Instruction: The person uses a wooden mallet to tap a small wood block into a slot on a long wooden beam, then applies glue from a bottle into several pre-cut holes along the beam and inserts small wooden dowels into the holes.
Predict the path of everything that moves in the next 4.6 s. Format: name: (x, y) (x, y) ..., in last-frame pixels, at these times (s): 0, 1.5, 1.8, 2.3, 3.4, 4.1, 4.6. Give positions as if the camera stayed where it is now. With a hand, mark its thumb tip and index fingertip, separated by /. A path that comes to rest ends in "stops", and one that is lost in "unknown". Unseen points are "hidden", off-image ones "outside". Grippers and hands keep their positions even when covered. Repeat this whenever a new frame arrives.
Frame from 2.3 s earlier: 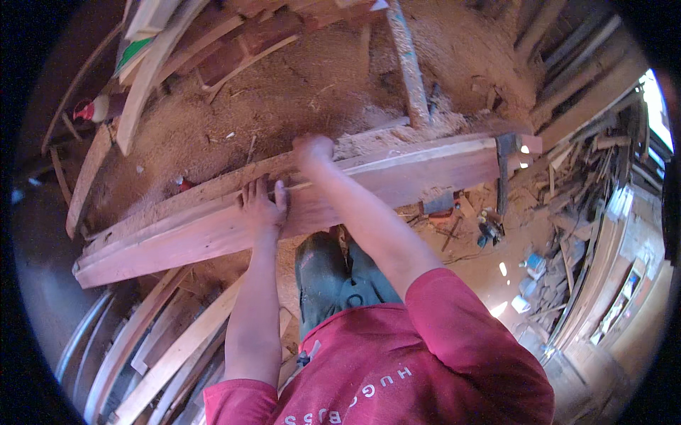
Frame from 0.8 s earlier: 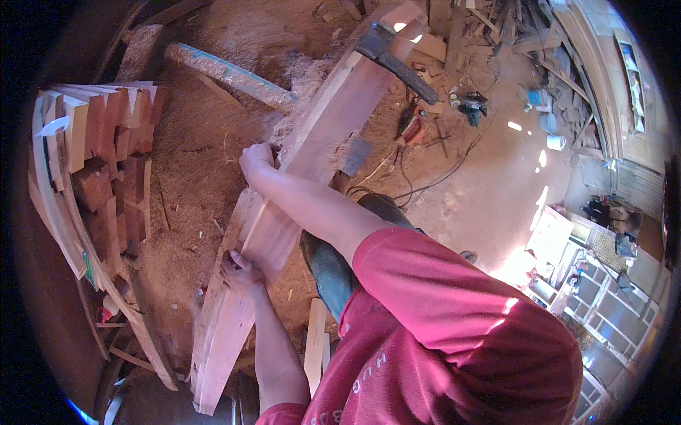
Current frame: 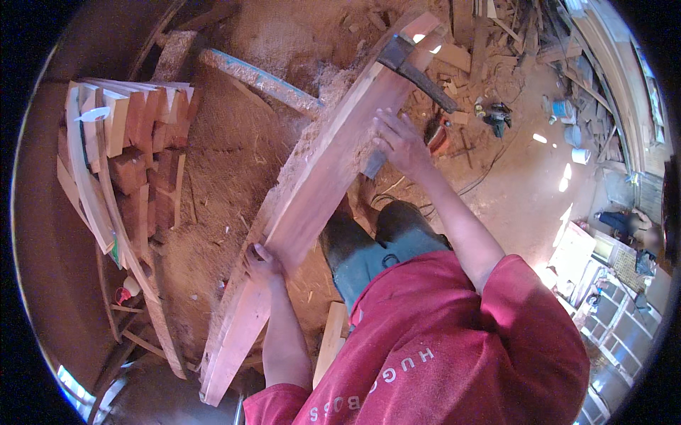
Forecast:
left hand: (258, 244)/(253, 246) (257, 242)/(250, 242) (257, 242)/(250, 244) (256, 243)/(249, 245) (248, 240)/(242, 240) stops
right hand: (375, 146)/(374, 125) (366, 174)/(363, 149) (365, 171)/(368, 143) (364, 177)/(361, 150) (337, 177)/(333, 147) (349, 181)/(360, 176) (349, 178)/(355, 168)

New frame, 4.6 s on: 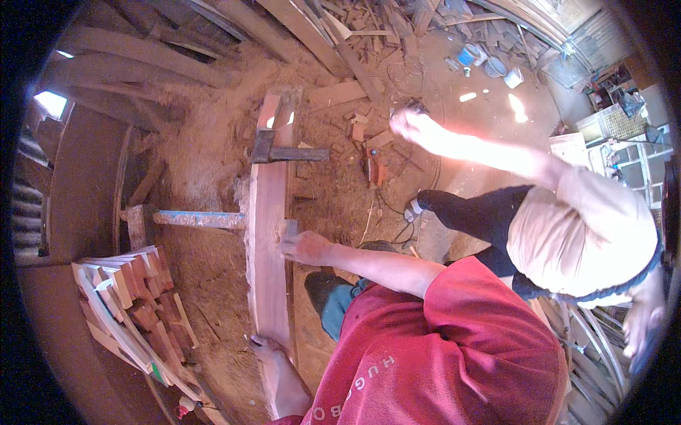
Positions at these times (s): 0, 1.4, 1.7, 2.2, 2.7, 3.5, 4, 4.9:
right hand: (281, 259)/(283, 249) (284, 266)/(275, 240) (285, 262)/(275, 239) (288, 244)/(287, 237) (284, 234)/(284, 229) (286, 258)/(274, 238) (289, 257)/(279, 235) (290, 251)/(278, 230)

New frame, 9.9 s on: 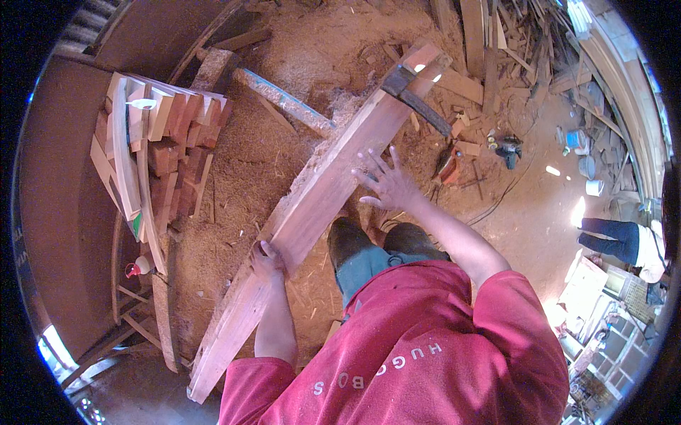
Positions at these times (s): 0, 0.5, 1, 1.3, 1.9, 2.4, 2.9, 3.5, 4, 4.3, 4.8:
right hand: (362, 199)/(356, 170) (357, 198)/(353, 168) (364, 198)/(364, 169) (364, 198)/(363, 170) (363, 199)/(363, 168) (363, 202)/(363, 172) (361, 198)/(361, 166) (362, 202)/(359, 173) (361, 205)/(356, 177) (369, 185)/(375, 154) (371, 178)/(372, 162)

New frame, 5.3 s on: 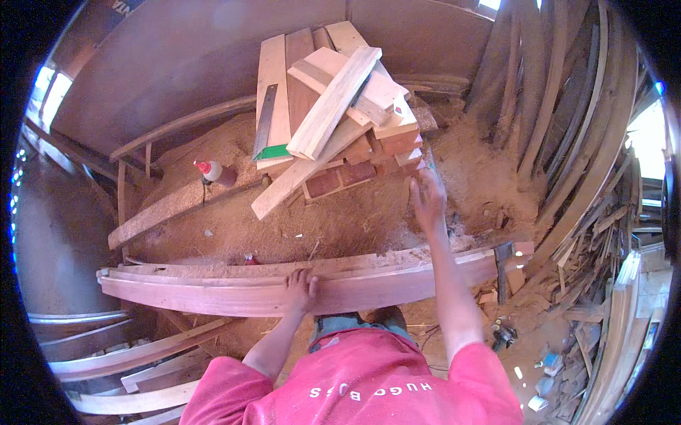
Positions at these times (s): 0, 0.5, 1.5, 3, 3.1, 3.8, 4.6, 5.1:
small white glue bottle: (400, 104) (418, 95) (454, 306) (452, 299) stops
left hand: (317, 279)/(309, 270) (292, 285)/(286, 277) (386, 305)/(389, 276) unknown
right hand: (415, 185)/(424, 172) (414, 102)/(418, 100) (454, 308)/(453, 305) (452, 298)/(453, 300) stops

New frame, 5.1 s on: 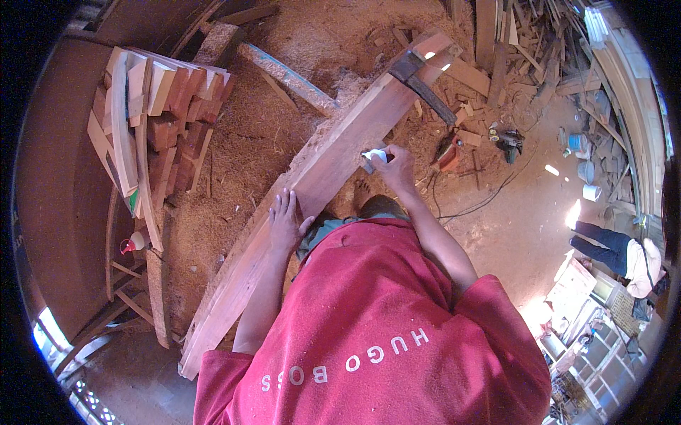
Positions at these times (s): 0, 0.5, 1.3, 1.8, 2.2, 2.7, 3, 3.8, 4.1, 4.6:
right hand: (371, 156)/(379, 156) (370, 157)/(378, 158) (369, 160)/(377, 160) (368, 162)/(376, 161) (367, 162)/(376, 162) (365, 163)/(374, 162) (365, 162)/(374, 161) (366, 164)/(375, 163) (366, 164)/(376, 164) (382, 148)/(388, 149)

